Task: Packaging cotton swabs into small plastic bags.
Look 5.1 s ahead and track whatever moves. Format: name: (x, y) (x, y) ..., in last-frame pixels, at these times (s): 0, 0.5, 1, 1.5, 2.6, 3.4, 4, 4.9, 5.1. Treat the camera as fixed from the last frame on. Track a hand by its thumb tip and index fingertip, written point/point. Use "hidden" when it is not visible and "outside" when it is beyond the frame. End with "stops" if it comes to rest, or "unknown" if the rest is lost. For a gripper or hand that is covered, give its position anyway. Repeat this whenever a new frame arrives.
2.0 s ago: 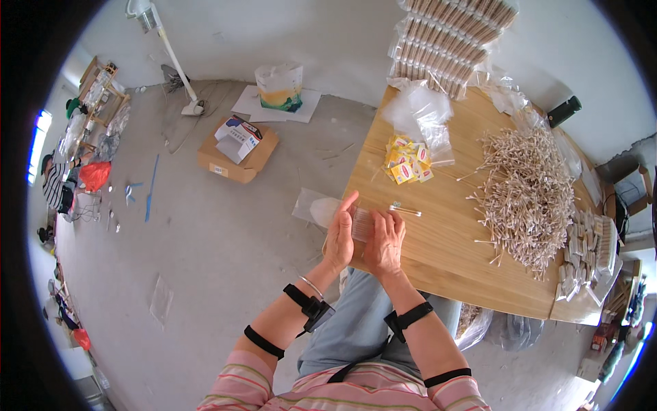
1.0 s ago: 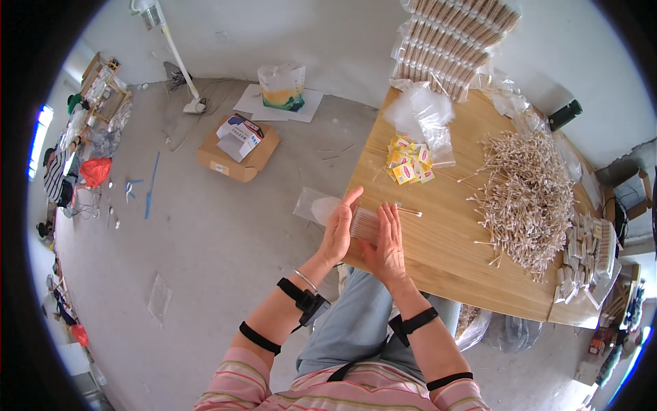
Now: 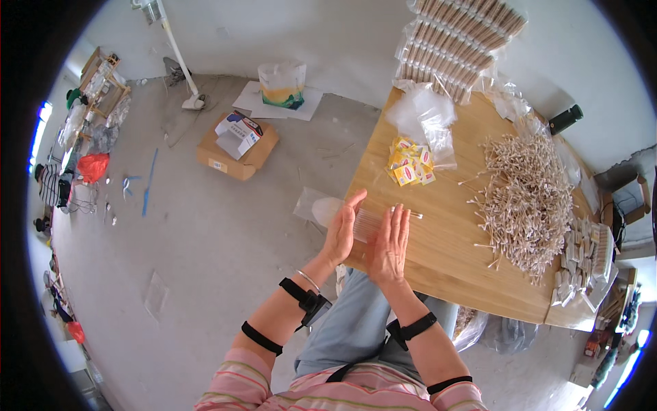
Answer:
small clear plastic bag: (313, 207) (313, 207) (313, 207) (313, 207) (336, 215) (329, 211) (339, 214) stops
bunch of cotton swabs: (364, 226) (365, 224) (364, 224) (360, 224) (346, 219) (332, 212) (341, 215) stops
right hand: (371, 235)/(390, 209) (352, 243)/(379, 215) unknown

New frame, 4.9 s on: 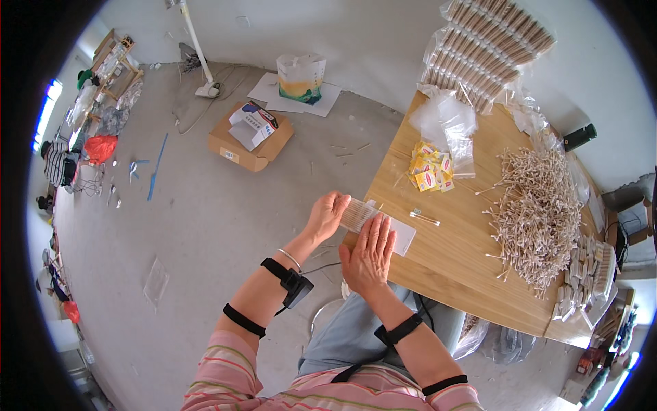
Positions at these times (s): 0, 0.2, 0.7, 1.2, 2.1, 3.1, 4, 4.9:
yellow paper label: hidden hidden hidden hidden (431, 178) (359, 215) (354, 213) (351, 212)
right hand: (342, 247)/(373, 220) (342, 246)/(372, 218) (350, 236)/(377, 210) (345, 246)/(371, 218) (426, 183)/(433, 184) (368, 213)/(369, 221) (360, 214)/(363, 221) (338, 244)/(366, 210)

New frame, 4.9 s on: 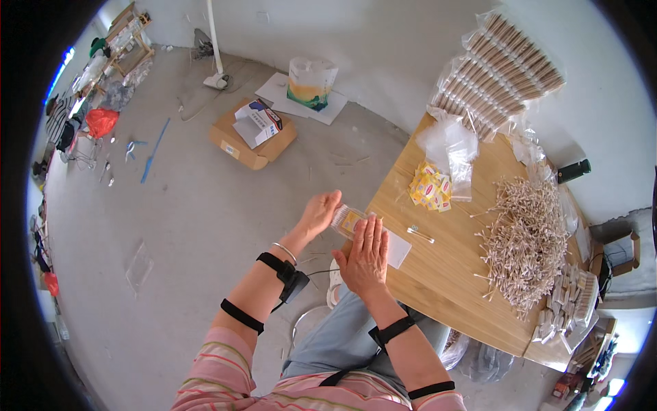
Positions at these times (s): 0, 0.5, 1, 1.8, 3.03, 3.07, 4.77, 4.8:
bunch of cotton swabs: hidden hidden hidden hidden (437, 256) (436, 256) (432, 268) (432, 269)
left hand: (344, 194)/(340, 209) (344, 197)/(341, 207) (338, 198)/(332, 207) (473, 258)/(484, 250) (427, 258)/(431, 249) (426, 258)/(430, 249) (424, 268)/(431, 255) (424, 269)/(431, 255)
right hand: (334, 251)/(365, 221) (334, 250)/(365, 220) (341, 246)/(367, 219) (454, 282)/(457, 279) (440, 269)/(449, 256) (438, 269)/(447, 255) (438, 273)/(448, 261) (444, 274)/(454, 263)

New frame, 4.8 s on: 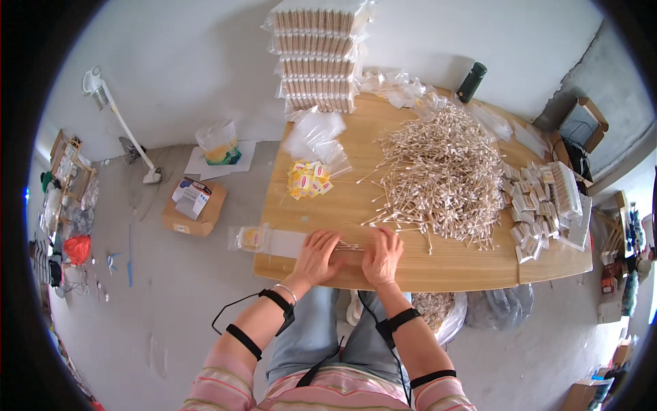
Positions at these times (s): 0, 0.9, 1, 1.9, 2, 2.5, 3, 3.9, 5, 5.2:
bunch of cotton swabs: (349, 247) (346, 246) (345, 247) (343, 246) (343, 244) (350, 244) (349, 245) (344, 251) (331, 252) (329, 254)
left hand: (341, 250)/(340, 235) (347, 254)/(341, 228) (348, 254)/(340, 225) (349, 255)/(341, 230) (348, 254)/(337, 226) (352, 266)/(342, 233) (350, 260)/(336, 227) (349, 261)/(346, 241) (324, 242)/(316, 222) (320, 239)/(315, 221)
right hand: (369, 246)/(372, 231) (366, 233)/(362, 227) (356, 240)/(352, 232) (353, 235)/(349, 228) (357, 234)/(353, 225) (372, 241)/(382, 222) (375, 239)/(381, 223) (363, 218)/(363, 212) (331, 258)/(340, 231) (327, 265)/(339, 236)

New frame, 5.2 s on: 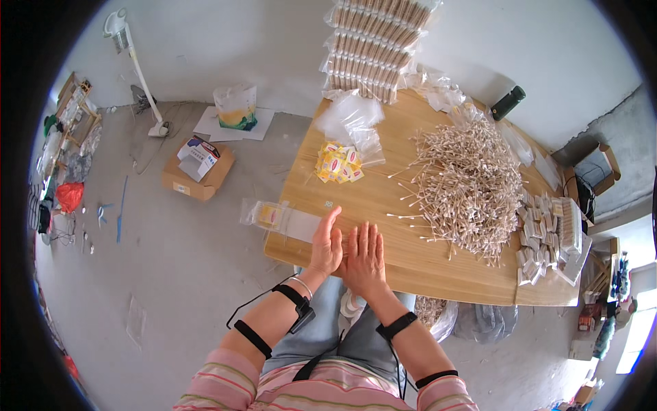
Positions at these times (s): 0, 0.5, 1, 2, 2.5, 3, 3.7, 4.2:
bunch of cotton swabs: (345, 244) (346, 242) (357, 236) (355, 229) stops
right hand: (339, 254)/(356, 226) (340, 255)/(355, 225) (369, 238)/(380, 219) (344, 257)/(364, 223) (350, 250)/(367, 222) (359, 239)/(365, 231) (365, 231)/(368, 227) (358, 244)/(374, 220)

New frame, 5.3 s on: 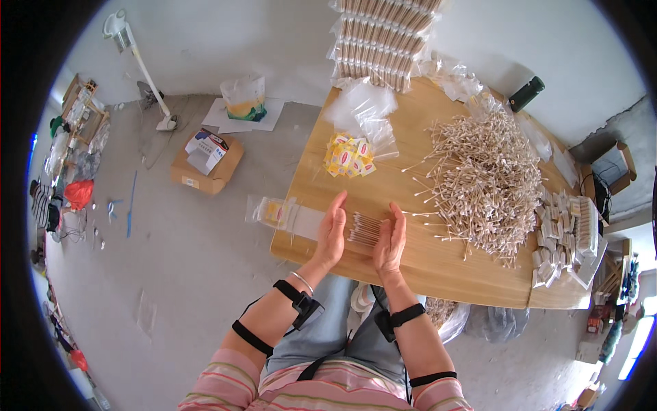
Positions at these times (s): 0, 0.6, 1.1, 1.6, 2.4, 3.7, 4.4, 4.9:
bunch of cotton swabs: (364, 230) (357, 234) (357, 237) (357, 237) (350, 234) (357, 231) (338, 229) (340, 231)
left hand: (336, 209)/(343, 193) (329, 218)/(329, 201) (328, 216)/(328, 202) (327, 215)/(329, 202) (341, 209)/(345, 193) (354, 245)/(352, 210) (317, 212)/(327, 197) (314, 209)/(329, 195)
right hand: (381, 224)/(388, 206) (373, 233)/(372, 228) (367, 232)/(370, 226) (405, 256)/(403, 251) (362, 226)/(360, 208) (370, 248)/(381, 215) (339, 244)/(358, 215) (349, 235)/(366, 208)

